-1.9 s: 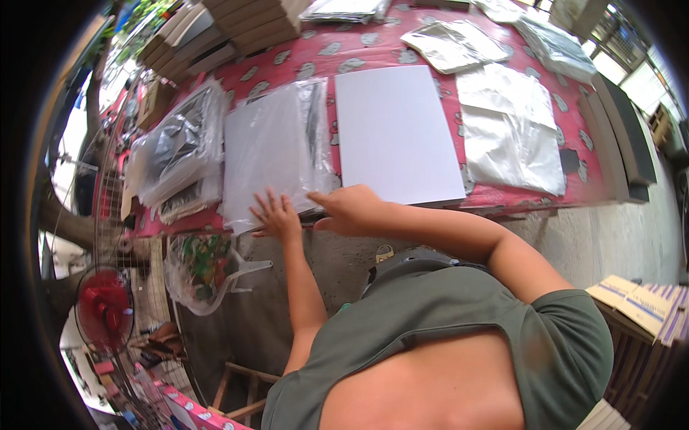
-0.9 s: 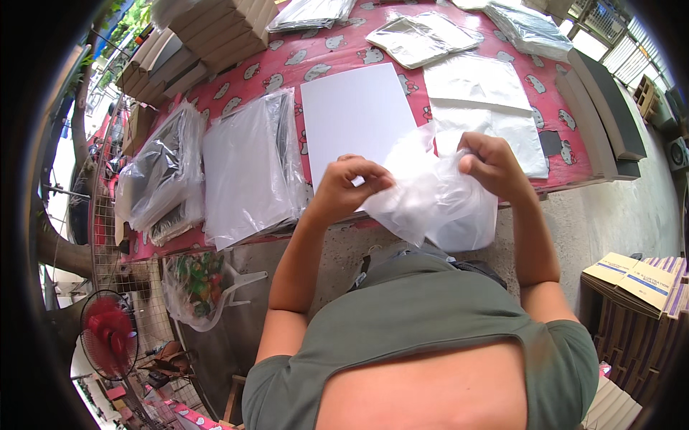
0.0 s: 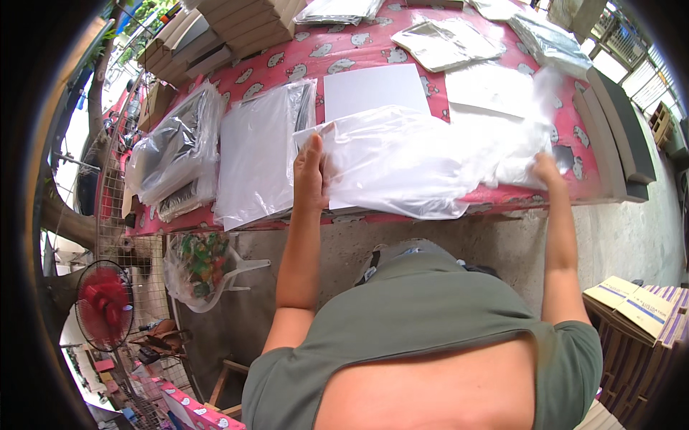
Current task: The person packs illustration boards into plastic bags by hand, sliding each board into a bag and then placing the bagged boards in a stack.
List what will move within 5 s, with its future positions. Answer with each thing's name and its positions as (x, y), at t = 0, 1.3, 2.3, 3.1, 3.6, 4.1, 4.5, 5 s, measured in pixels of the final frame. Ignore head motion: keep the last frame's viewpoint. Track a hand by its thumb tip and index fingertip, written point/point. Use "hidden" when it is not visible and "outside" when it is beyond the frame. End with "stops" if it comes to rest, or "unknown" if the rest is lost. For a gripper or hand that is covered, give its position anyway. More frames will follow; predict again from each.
black and white illustration board: (379, 120) (379, 120) (379, 120) (379, 120) (382, 177) (344, 67) (354, 51) (349, 47)
clear plastic bag: (415, 161) (384, 185) (381, 221) (395, 231) (398, 254) (323, 29) (350, 36) (346, 36)
left hand: (317, 138)/(334, 131) (338, 173)/(342, 175) (281, 182)/(309, 182) (330, 209)/(331, 207) (313, 245)/(314, 243) (205, 81)/(217, 62) (305, 117)/(304, 117) (316, 104)/(315, 98)
right hand: (534, 167)/(535, 157) (426, 105)/(424, 105) (454, 182)/(446, 193) (448, 196)/(452, 189) (471, 215)/(473, 213) outside (409, 82)/(410, 88) (409, 80)/(408, 75)

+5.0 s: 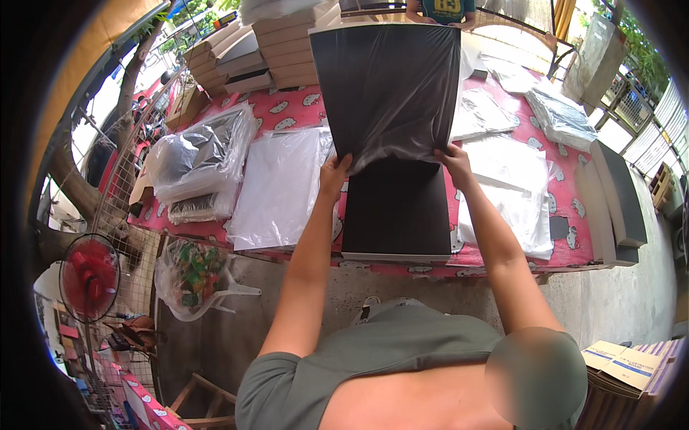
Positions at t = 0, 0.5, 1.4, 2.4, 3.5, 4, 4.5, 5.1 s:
black and white illustration board: (388, 105) (385, 118) (384, 132) (301, 170) (282, 183) stops
clear plastic bag: (388, 95) (389, 108) (382, 111) (301, 168) (284, 184) stops
clear plastic bag: (508, 198) (508, 198) (508, 198) (508, 198) (484, 242) (466, 233) (450, 226) (460, 245)
left hand: (348, 151)/(348, 146) (346, 166)/(341, 149) (340, 183)/(336, 175) (248, 233)/(255, 231) (436, 253)/(447, 222) (411, 186)/(418, 182) (387, 183)/(391, 201) (360, 212)/(373, 219)
right hand: (434, 145)/(433, 140) (485, 92)/(469, 82) (445, 176)/(451, 166) (356, 237)/(354, 216) (451, 245)/(448, 240) (493, 205)/(492, 200) (504, 186)/(505, 180) (493, 237)/(474, 237)

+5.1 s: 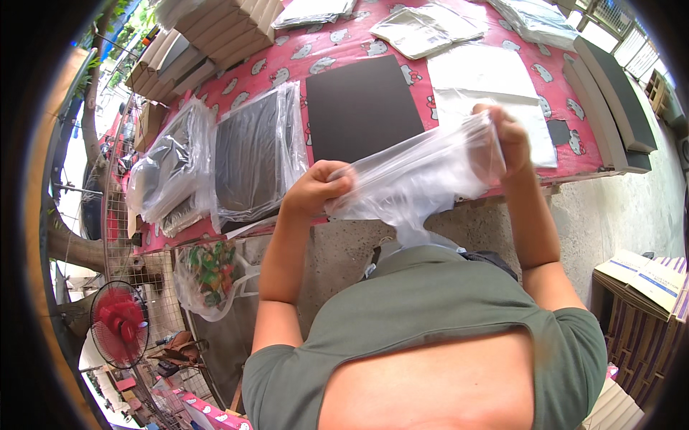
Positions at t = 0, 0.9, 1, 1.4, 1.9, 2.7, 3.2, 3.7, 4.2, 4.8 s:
black and white illustration board: (364, 116) (364, 116) (364, 116) (364, 116) (373, 158) (350, 66) (371, 90) (388, 183) (360, 163) (253, 156)
clear plastic bag: (420, 174) (394, 195) (422, 184) (393, 206) (401, 232) (345, 52) (361, 51) (375, 142) (366, 162) (255, 153)
left hand: (316, 162)/(333, 165) (331, 185)/(342, 178) (338, 196)/(347, 204) (328, 201)/(328, 198) (305, 233)/(306, 228) (303, 126)/(302, 122) (319, 119)/(300, 107) (329, 207)/(314, 183) (306, 239)/(313, 225) (231, 214)/(221, 207)
right hand: (475, 153)/(454, 158) (476, 166)/(458, 167) (499, 122)/(476, 136) (446, 178)/(448, 173) (478, 175)/(477, 177) (429, 94)/(426, 94) (426, 67)/(439, 47) (447, 157)/(445, 133) (443, 231)/(432, 204) (280, 207)/(287, 194)

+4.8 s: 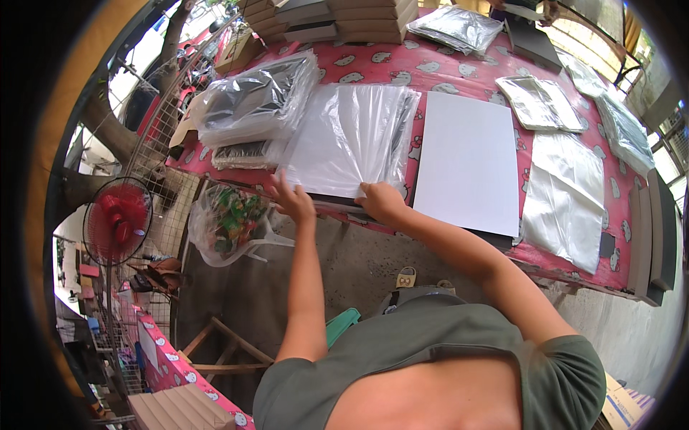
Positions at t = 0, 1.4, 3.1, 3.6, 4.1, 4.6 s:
black and white illustration board: (468, 161) (468, 161) (468, 161) (468, 161) (468, 161) (474, 198)
clear plastic bag: (564, 199) (515, 223) (383, 295) (495, 244) (464, 227) (455, 277)
left hand: (297, 183)/(290, 171) (481, 198)/(484, 192) (270, 345)/(291, 290) (419, 234)/(442, 216) (417, 207)/(415, 209) (397, 262)/(396, 253)
right hand: (357, 203)/(367, 194) (535, 211)/(534, 209) (473, 234)/(446, 224) (574, 215)/(561, 205) (518, 231)/(518, 224) (514, 282)/(521, 278)

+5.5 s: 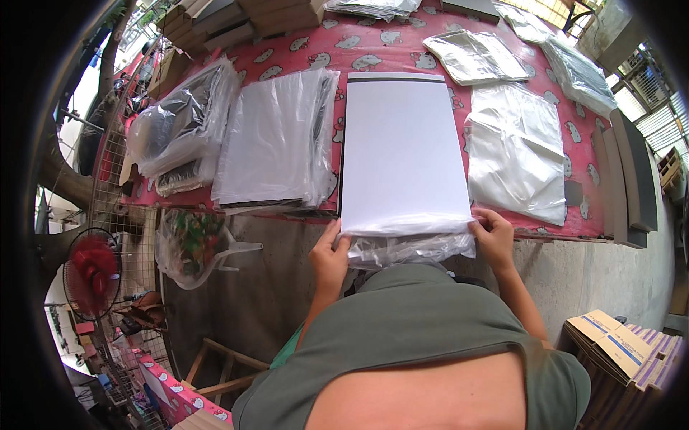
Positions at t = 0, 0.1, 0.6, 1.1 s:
black and white illustration board: (404, 154) (404, 167) (390, 67) (395, 57)
clear plastic bag: (409, 239) (408, 253) (376, 3) (391, 37)
left hand: (345, 235)/(337, 222) (338, 250)/(332, 236) (271, 36)/(281, 28) (347, 86)/(342, 75)
right hand: (472, 223)/(475, 211) (480, 234)/(480, 224) (493, 25)/(500, 40) (453, 74)/(460, 65)

